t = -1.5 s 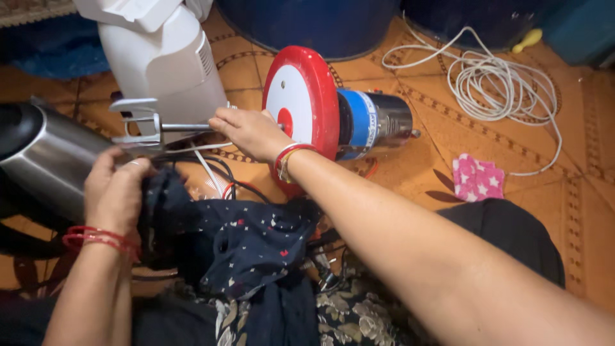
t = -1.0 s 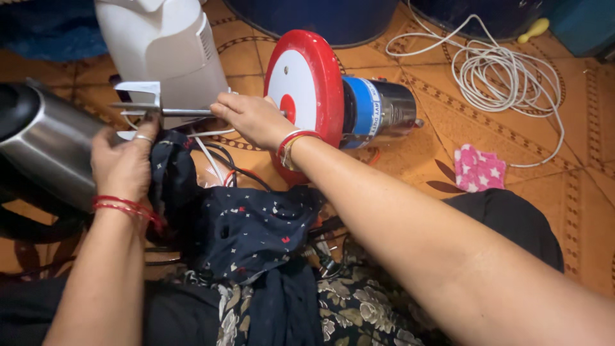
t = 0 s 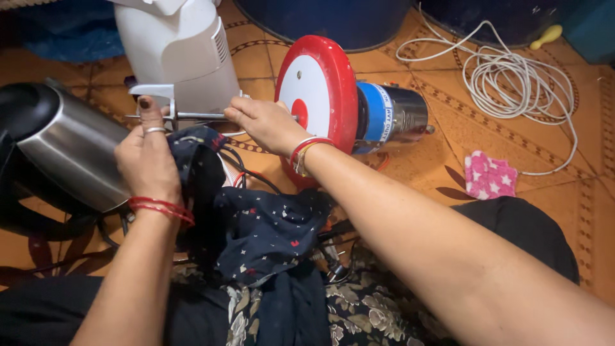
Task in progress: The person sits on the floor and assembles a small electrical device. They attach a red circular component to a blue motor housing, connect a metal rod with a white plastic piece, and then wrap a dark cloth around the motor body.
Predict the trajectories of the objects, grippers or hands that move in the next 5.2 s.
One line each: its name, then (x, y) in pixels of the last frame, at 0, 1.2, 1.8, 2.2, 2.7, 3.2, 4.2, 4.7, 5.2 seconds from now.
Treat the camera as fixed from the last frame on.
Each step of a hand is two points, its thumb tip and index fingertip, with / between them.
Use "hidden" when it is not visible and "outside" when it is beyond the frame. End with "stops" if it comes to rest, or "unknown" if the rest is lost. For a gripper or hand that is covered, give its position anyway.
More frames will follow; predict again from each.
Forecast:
left hand: (151, 107)/(171, 121) (160, 117)/(164, 107) (97, 125)/(137, 123) (152, 102)/(169, 110) (160, 125)/(168, 109) (167, 138)/(166, 106) (174, 142)/(169, 151) (152, 139)/(147, 124) (112, 100)/(162, 104)
right hand: (228, 110)/(236, 118) (228, 110)/(238, 118) (228, 107)/(239, 115) (228, 108)/(236, 115) (193, 111)/(159, 66) (184, 97)/(171, 83) (200, 107)/(182, 73) (202, 113)/(180, 77) (206, 116)/(183, 81)

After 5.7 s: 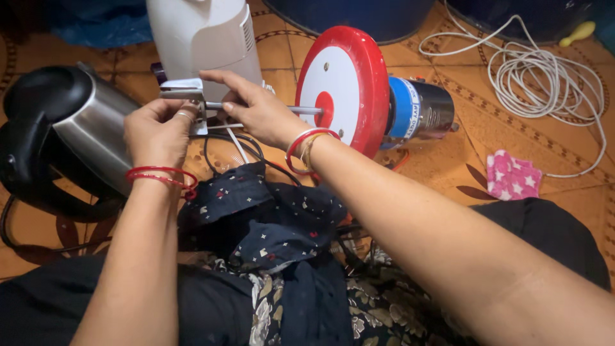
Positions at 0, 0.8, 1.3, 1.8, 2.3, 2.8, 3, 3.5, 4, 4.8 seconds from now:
left hand: (191, 107)/(188, 106) (190, 110)/(190, 104) (185, 108)/(187, 104) (182, 119)/(188, 99) (185, 104)/(165, 103) (165, 122)/(155, 123) (90, 94)/(146, 114) (207, 118)/(191, 105) (206, 127)/(193, 98) (215, 138)/(186, 101)
right hand: (226, 109)/(203, 74) (223, 110)/(198, 77) (222, 111)/(195, 74) (220, 108)/(197, 69) (225, 109)/(203, 79) (220, 110)/(200, 80) (222, 109)/(202, 85) (225, 107)/(203, 83) (225, 109)/(198, 70) (234, 116)/(202, 102)

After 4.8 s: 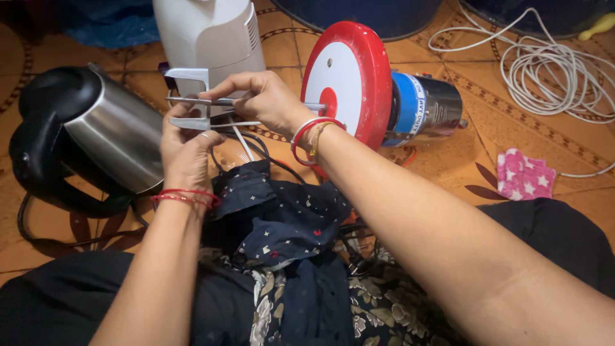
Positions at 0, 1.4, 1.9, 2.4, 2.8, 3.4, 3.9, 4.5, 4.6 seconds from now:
left hand: (221, 135)/(193, 98) (195, 110)/(196, 115) (202, 113)/(201, 111) (210, 121)/(195, 103) (173, 118)/(172, 110) (196, 119)/(191, 112) (203, 112)/(198, 112) (197, 118)/(195, 111) (198, 121)/(196, 114)
right hand: (240, 112)/(209, 98) (233, 109)/(222, 90) (203, 93)/(198, 69) (220, 80)/(219, 51) (225, 102)/(227, 105) (221, 103)/(222, 107) (218, 83)/(217, 104) (202, 97)/(218, 112) (208, 116)/(215, 106)

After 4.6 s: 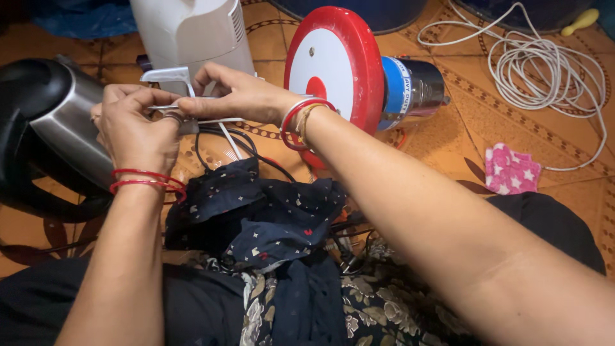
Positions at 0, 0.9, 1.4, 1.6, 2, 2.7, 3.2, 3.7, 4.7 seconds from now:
left hand: (178, 114)/(175, 106) (174, 99)/(167, 99) (185, 99)/(181, 109) (184, 101)/(181, 111) (185, 100)/(180, 107) (151, 89)/(166, 117) (170, 112)/(174, 122) (174, 112)/(173, 121) (177, 121)/(170, 114)
right hand: (186, 107)/(196, 97) (187, 76)/(201, 96) (187, 75)/(202, 100) (188, 74)/(201, 99) (184, 69)/(195, 101) (199, 59)/(209, 110) (188, 66)/(205, 101) (180, 89)/(197, 110) (179, 98)/(202, 115)

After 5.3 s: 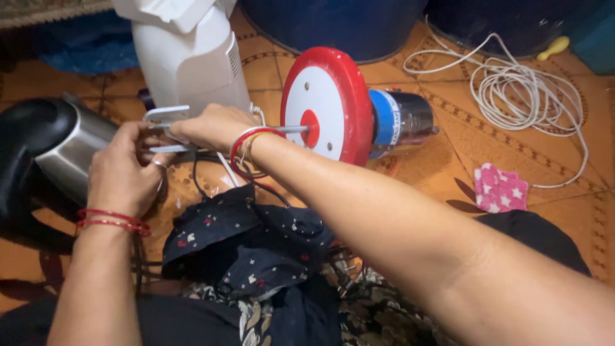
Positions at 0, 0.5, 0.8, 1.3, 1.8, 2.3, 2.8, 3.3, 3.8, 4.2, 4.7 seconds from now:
electric churner with red lid, blue motor and metal rod: (327, 123) (330, 120) (329, 118) (330, 121) (329, 121) (324, 120) (333, 113) (345, 117) (323, 123) (332, 120) (396, 129)
dark navy patterned cloth: (248, 242) (248, 242) (248, 242) (248, 242) (248, 242) (248, 242) (248, 242) (248, 242) (248, 242) (247, 236) (310, 234)
left hand: (169, 153)/(151, 130) (168, 154)/(174, 151) (166, 140)/(174, 146) (166, 146)/(176, 155) (167, 150)/(174, 155) (173, 146)/(175, 143) (182, 142)/(181, 134) (202, 144)/(201, 136) (178, 152)/(176, 142) (148, 141)/(133, 111) (318, 184)/(301, 146)
right hand: (173, 132)/(205, 141) (168, 131)/(195, 147) (170, 131)/(195, 140) (171, 130)/(194, 145) (172, 131)/(197, 144) (173, 140)/(190, 124) (233, 198)/(199, 163) (288, 187)/(243, 159) (381, 205)/(334, 198) (273, 278)/(262, 231) (345, 186)/(328, 181)

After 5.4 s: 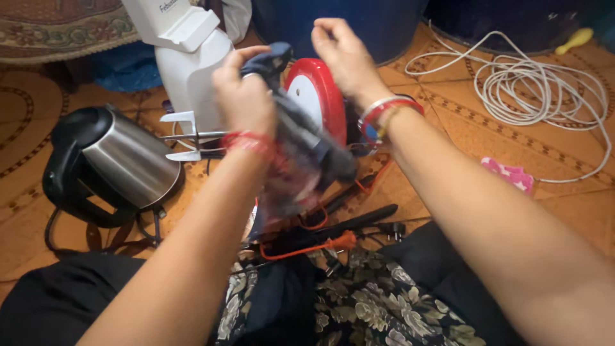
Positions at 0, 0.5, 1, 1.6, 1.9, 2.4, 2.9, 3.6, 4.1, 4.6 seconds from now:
electric churner with red lid, blue motor and metal rod: (317, 111) (348, 98) (354, 96) (359, 91) (354, 95) (339, 104) (342, 104) (347, 98) (343, 106) (343, 103)
dark navy patterned cloth: (293, 144) (320, 145) (317, 163) (283, 152) (311, 172) (291, 205) (288, 193) (300, 163) (307, 169) (290, 177)
left hand: (249, 79)/(262, 56) (312, 58)/(313, 39) (311, 90)/(307, 72) (287, 78)/(289, 75) (312, 105)/(306, 83) (293, 157)/(290, 146) (306, 157)/(301, 137) (304, 75)/(302, 69) (314, 72)/(309, 65) (322, 117)/(317, 86)
right hand: (317, 37)/(314, 31) (325, 61)/(323, 57) (322, 64)/(322, 54) (317, 64)/(319, 53) (316, 63)/(316, 55) (311, 67)/(315, 53) (312, 62)/(317, 52) (315, 63)/(316, 53) (314, 58)/(314, 52) (311, 68)/(316, 53)

